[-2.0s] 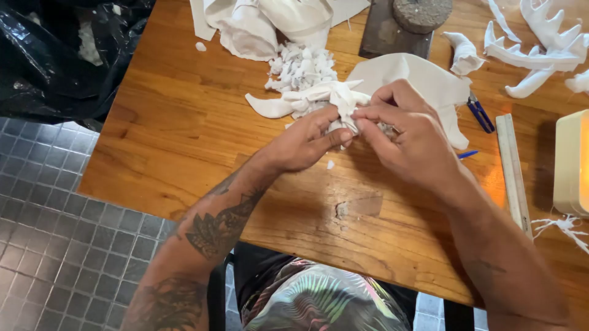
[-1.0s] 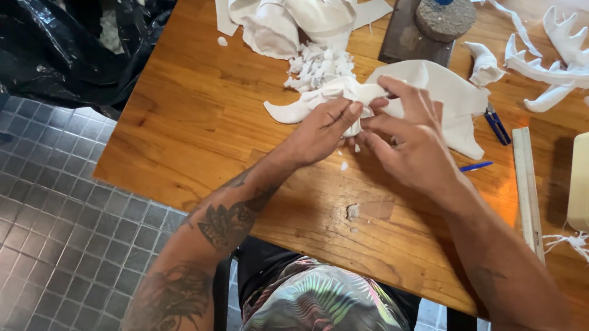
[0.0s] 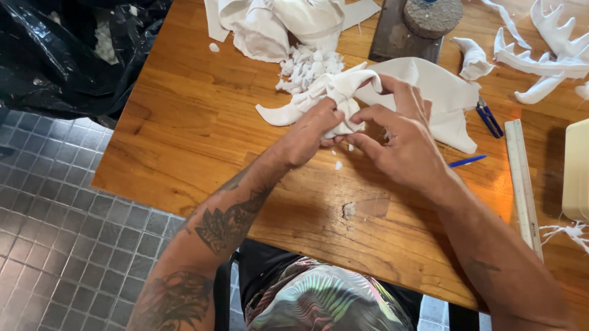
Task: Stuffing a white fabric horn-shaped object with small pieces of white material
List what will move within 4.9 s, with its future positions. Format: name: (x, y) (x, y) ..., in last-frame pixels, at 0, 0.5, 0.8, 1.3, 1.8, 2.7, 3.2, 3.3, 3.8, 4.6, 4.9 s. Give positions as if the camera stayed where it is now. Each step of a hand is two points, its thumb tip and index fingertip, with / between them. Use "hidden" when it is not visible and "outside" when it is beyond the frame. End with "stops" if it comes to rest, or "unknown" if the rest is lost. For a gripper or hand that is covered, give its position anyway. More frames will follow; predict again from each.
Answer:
white fabric multi-horned piece: (342, 92) (342, 95) (319, 70) (319, 66) (340, 83) (341, 89) (334, 84) (335, 88) (330, 86) (337, 90) (341, 90)
clump of white stuffing: hidden hidden (279, 166) (272, 168) (374, 96) (346, 99) hidden hidden hidden hidden hidden
left hand: (344, 113)/(361, 94) (338, 136)/(367, 86) (320, 106)/(336, 87) (323, 107)/(337, 78) (345, 117)/(357, 73) (339, 95)/(347, 122) (333, 87)/(350, 101) (335, 83)/(355, 91) (331, 78)/(340, 101) (334, 87)/(353, 89) (344, 93)/(360, 105)
right hand: (349, 136)/(352, 123) (362, 135)/(363, 132) (348, 162)/(353, 150) (281, 186)/(281, 174) (379, 110)/(383, 97) (343, 129)/(346, 105) (329, 128)/(343, 105) (332, 128)/(346, 112) (324, 123)/(328, 115) (324, 136)/(328, 124) (338, 147)/(346, 145)

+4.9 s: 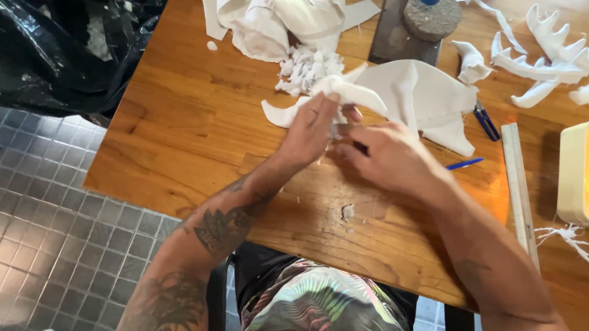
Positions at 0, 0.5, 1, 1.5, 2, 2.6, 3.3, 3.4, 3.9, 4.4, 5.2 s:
white fabric multi-horned piece: (341, 92) (318, 76) (338, 95) (336, 92) (331, 90) (332, 88) (336, 95) stops
clump of white stuffing: hidden (369, 151) (353, 112) (341, 111) hidden hidden hidden hidden hidden hidden hidden
elongated white stuffing scrap: hidden hidden (342, 167) (342, 167) (342, 167) (334, 198) hidden hidden hidden hidden hidden
left hand: (344, 95)/(359, 107) (309, 77)/(337, 77) (333, 97)/(351, 95) (332, 90)/(346, 105) (335, 91)/(351, 106) (330, 89)/(350, 89) (333, 86)/(348, 103) (335, 87)/(349, 106) (337, 96)/(346, 111) (339, 94)/(353, 111) (336, 92)/(352, 104)
right hand: (338, 149)/(346, 147) (368, 155)/(363, 151) (347, 121)/(358, 109) (327, 131)/(335, 121) (331, 140)/(330, 127) (328, 200)/(332, 198) (328, 130)/(333, 122) (326, 137)/(335, 118) (332, 138)/(335, 126) (327, 148)/(338, 134) (332, 136)/(341, 112)

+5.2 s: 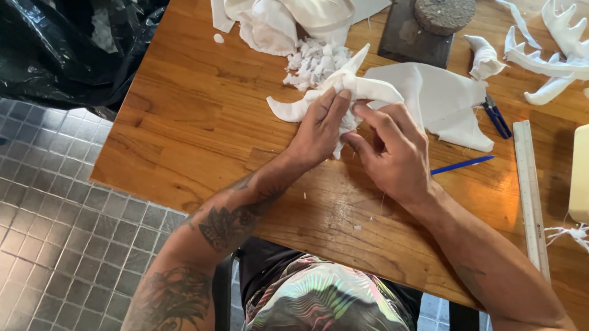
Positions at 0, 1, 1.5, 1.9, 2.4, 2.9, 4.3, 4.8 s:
white fabric multi-horned piece: (351, 90) (365, 105) (367, 107) (366, 107) (367, 103) (344, 103) (358, 110) (366, 100)
left hand: (352, 86)/(366, 99) (365, 109)/(379, 122) (369, 116)/(376, 130) (366, 120)/(373, 135) (381, 118)/(386, 89) (332, 85)/(347, 75) (365, 113)/(353, 102) (372, 100)/(389, 90)
right hand: (345, 131)/(356, 107) (375, 112)/(385, 99) (372, 129)/(381, 120) (375, 138)/(376, 135) (384, 110)/(385, 114) (342, 162)/(339, 109) (375, 107)/(373, 114) (375, 107)/(371, 115)

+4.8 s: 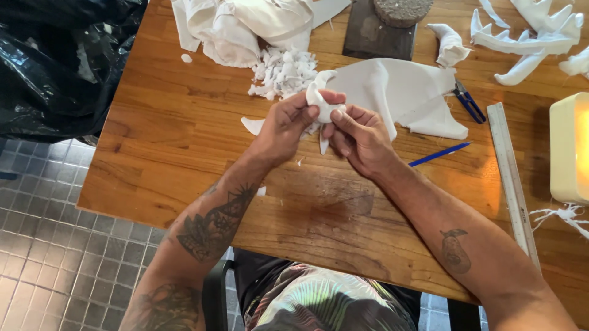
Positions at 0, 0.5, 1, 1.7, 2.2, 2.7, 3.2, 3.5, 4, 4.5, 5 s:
white fabric multi-horned piece: (322, 106) (318, 105) (316, 112) (318, 112) (320, 111) (319, 118) (318, 112) (316, 119) (321, 115) (320, 114) (327, 102)
left hand: (323, 106)/(340, 94) (336, 107)/(327, 107) (330, 125)/(318, 116) (340, 123)/(326, 112) (317, 104)/(329, 92) (335, 124)/(326, 111) (317, 101)/(325, 100) (327, 111)/(319, 110) (334, 118)/(327, 109) (321, 100)/(326, 100) (323, 104)/(326, 89)
right hand: (335, 111)/(333, 119) (335, 116)/(333, 122) (330, 117)/(329, 120) (333, 118)/(331, 122) (332, 116)/(333, 121) (329, 121)/(328, 125) (330, 118)/(330, 124) (325, 123)/(327, 130) (328, 118)/(329, 124) (326, 120)/(328, 126) (330, 117)/(334, 122)

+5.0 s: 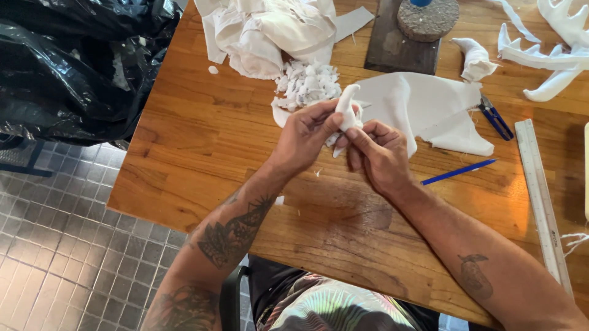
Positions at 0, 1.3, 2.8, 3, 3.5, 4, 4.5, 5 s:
white fabric multi-horned piece: (347, 115) (341, 128) (356, 136) stops
left hand: (343, 118)/(346, 103) (344, 122)/(347, 130) (353, 138)/(344, 120) (352, 136)/(345, 121) (355, 138)/(349, 123) stops
right hand: (349, 130)/(354, 135) (341, 134)/(348, 117) (350, 126)/(362, 133) (357, 123)/(365, 130) (352, 123)/(358, 126) (359, 118)/(371, 125) (357, 116)/(364, 122) (365, 113)/(376, 117)

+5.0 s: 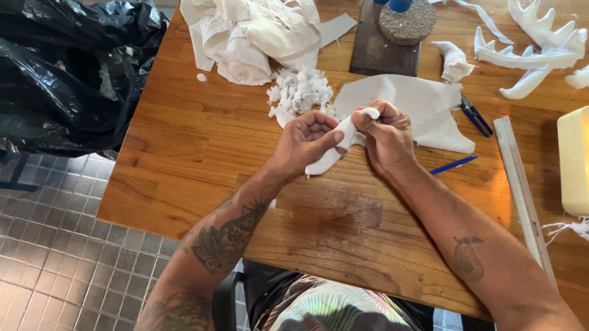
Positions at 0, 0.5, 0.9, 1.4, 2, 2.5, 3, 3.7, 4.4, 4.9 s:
white fabric multi-horned piece: (344, 135) (343, 134) (344, 133) (343, 133) (339, 131) (340, 133) (335, 119) (341, 124) (341, 126) (344, 130)
left hand: (343, 138)/(340, 127) (344, 137)/(341, 127) (343, 137)/(339, 127) (342, 135)/(338, 127) (339, 132)/(335, 125) (340, 134)/(335, 123) (335, 122)/(329, 107) (337, 132)/(333, 107) (335, 129)/(334, 126) (342, 139)/(341, 138)
right hand: (353, 114)/(363, 118) (353, 112)/(359, 114) (354, 113)/(363, 114) (354, 111)/(358, 95) (364, 103)/(367, 96) (369, 102)/(364, 99) (338, 125)/(358, 92) (341, 129)/(348, 102) (342, 126)/(347, 111) (352, 123)/(361, 118)

